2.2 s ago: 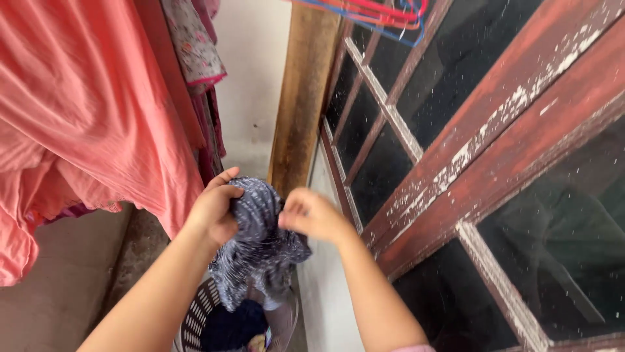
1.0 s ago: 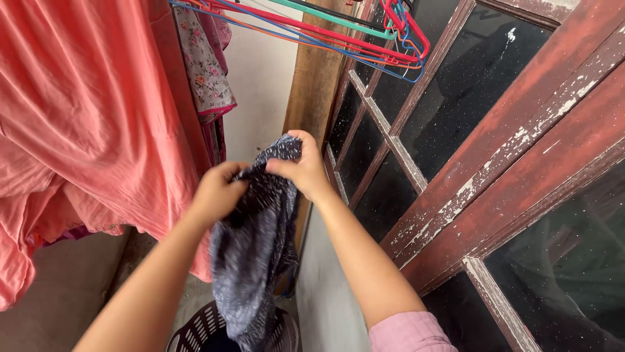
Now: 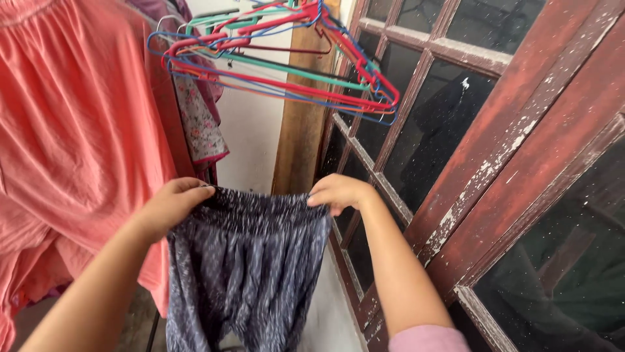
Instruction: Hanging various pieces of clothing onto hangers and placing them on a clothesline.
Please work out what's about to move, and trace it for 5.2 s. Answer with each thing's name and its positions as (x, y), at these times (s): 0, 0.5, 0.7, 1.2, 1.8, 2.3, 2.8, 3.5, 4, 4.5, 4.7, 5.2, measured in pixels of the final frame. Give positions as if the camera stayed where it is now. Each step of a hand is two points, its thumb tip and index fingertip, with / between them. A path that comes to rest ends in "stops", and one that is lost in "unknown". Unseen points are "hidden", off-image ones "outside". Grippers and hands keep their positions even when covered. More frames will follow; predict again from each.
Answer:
dark speckled pants: (246, 264) (230, 264) (229, 262) (226, 263) (238, 254) (244, 260) (249, 274) (212, 265) (226, 270) (221, 248) (199, 237) (123, 143)
blue wire hanger: (283, 68) (295, 63) (313, 42) (306, 135) (281, 187) (282, 196) (262, 186) (205, 155) (241, 171) (229, 158) (186, 135) outside
left hand: (210, 190)/(211, 191) (254, 195)/(244, 198) (250, 194)/(244, 198) (250, 178)/(249, 181) (233, 143)/(238, 148) (179, 170)/(182, 171) (219, 221)/(209, 219) (155, 193)/(150, 190) (190, 196)/(180, 196) (178, 184)/(171, 178) (128, 163)/(125, 160) outside
right hand: (309, 202)/(310, 202) (348, 50)/(364, 35) (385, 21)/(390, 24) (379, 125)/(351, 130) (316, 193)/(314, 203) (295, 190)/(304, 200) (262, 180)/(285, 187) (301, 187)/(299, 193) (285, 185)/(279, 189) (274, 170)/(270, 166) (275, 164)/(279, 164) (224, 10)/(236, 24)

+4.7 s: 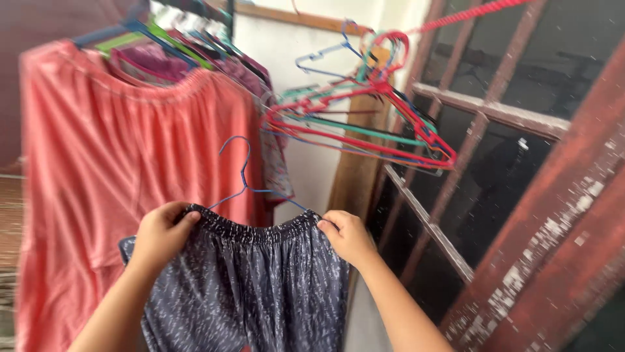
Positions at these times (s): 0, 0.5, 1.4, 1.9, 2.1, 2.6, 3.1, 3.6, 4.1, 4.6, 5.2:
dark speckled pants: (249, 288) (197, 197) (188, 199) (149, 189) stops
blue wire hanger: (246, 192) (205, 50) (201, 72) (201, 72) (201, 72) hidden hidden hidden hidden hidden hidden
red plastic hanger: (366, 125) (366, 125) (366, 125) (366, 125) (366, 125) (385, 135) (358, 229) outside outside outside (286, 296)
left hand: (196, 214)/(194, 210) (156, 71)/(143, 64) (154, 120)/(126, 88) unknown
right hand: (321, 223)/(325, 222) (291, 95)/(299, 104) (268, 149)/(274, 136) (303, 264)/(306, 264) (390, 178)/(401, 174) (424, 140)/(432, 139) (384, 258)/(384, 250) outside outside outside outside

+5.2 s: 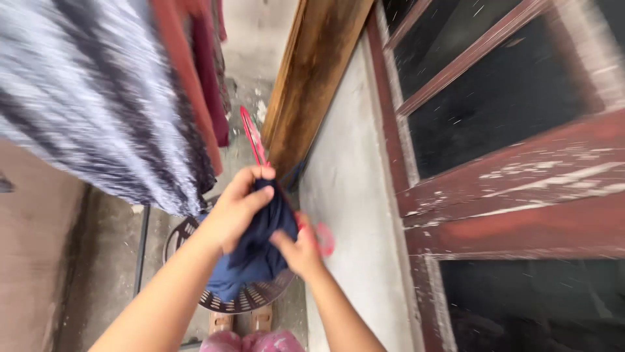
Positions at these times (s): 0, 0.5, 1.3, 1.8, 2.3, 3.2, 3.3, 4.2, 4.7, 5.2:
red plastic hanger: (262, 156) (393, 77) hidden hidden hidden hidden hidden hidden hidden outside
navy blue shirt: (254, 244) (288, 227) (259, 271) (320, 335) (276, 339) (273, 292) (272, 299) outside outside (269, 286)
left hand: (270, 197)/(271, 182) (312, 301)/(336, 260) (319, 193)/(264, 113) unknown
right hand: (271, 237)/(285, 215) (335, 153)/(342, 127) (450, 144)/(490, 126) (403, 111)/(461, 84) (485, 243)/(507, 189) (390, 137)/(451, 147) (558, 75)/(539, 132) outside outside/(575, 282) (552, 99)/(535, 147)

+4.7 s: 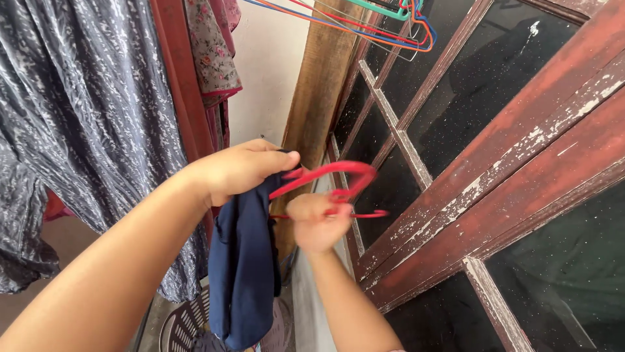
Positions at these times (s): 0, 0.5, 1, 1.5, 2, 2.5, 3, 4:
red plastic hanger: (327, 186) (297, 177) (286, 191) (298, 205) (296, 214) (294, 212) (292, 231) (290, 211)
navy blue shirt: (244, 264) (239, 246) (242, 247) (255, 257) (252, 265) (251, 265) (245, 270) (243, 274)
left hand: (291, 155)/(295, 178) (216, 158)/(225, 167) (201, 158)/(204, 169) (219, 172)/(219, 177) (220, 175)/(218, 182) (223, 190)/(216, 196) (212, 189)/(213, 192) (222, 226)/(217, 217)
right hand: (356, 209)/(325, 221) (340, 176)/(342, 194) (318, 196)/(328, 214) (325, 210)/(337, 226) (325, 222)/(343, 236) (327, 217)/(318, 219) (314, 239)/(310, 248) (297, 215)/(297, 217)

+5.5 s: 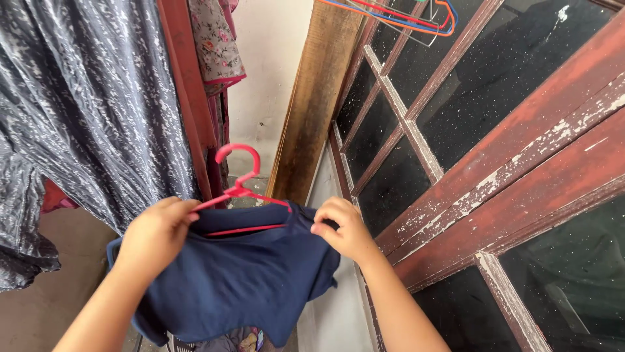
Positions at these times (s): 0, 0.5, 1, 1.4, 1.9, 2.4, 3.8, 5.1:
red plastic hanger: (239, 200) (236, 149) outside outside outside outside hidden hidden
navy blue shirt: (239, 274) (236, 237) (178, 147) (103, 52) (87, 63) (141, 86) stops
orange wire hanger: (391, 16) (391, 16) (391, 16) (391, 16) (391, 16) (391, 16) (416, 149) (293, 305)
left hand: (191, 224)/(200, 211) (185, 170)/(182, 153) (1, 9)/outside outside outside outside (314, 94)/(332, 88) outside
right hand: (314, 226)/(322, 217) (311, 169)/(315, 157) (239, 34)/outside outside outside outside (467, 169)/(464, 159) (310, 307)/(306, 314)

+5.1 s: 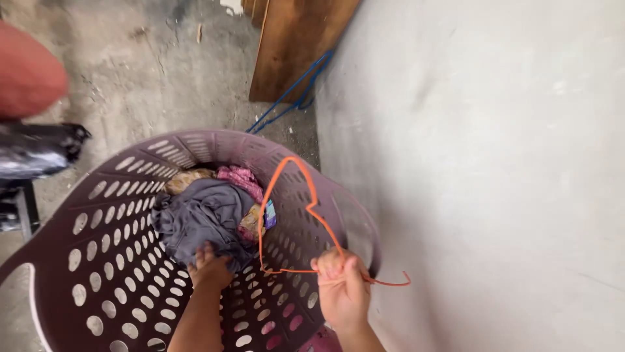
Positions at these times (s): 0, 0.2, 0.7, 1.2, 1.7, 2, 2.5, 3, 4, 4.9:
orange wire hanger: (303, 230) (306, 233) (306, 305) hidden hidden hidden hidden hidden hidden hidden
gray ribbed top: (205, 220) (205, 224) outside hidden hidden hidden hidden hidden hidden hidden
left hand: (232, 273)/(224, 254) (228, 269)/(222, 258) outside unknown
right hand: (354, 259)/(341, 275) (361, 266)/(343, 282) outside unknown

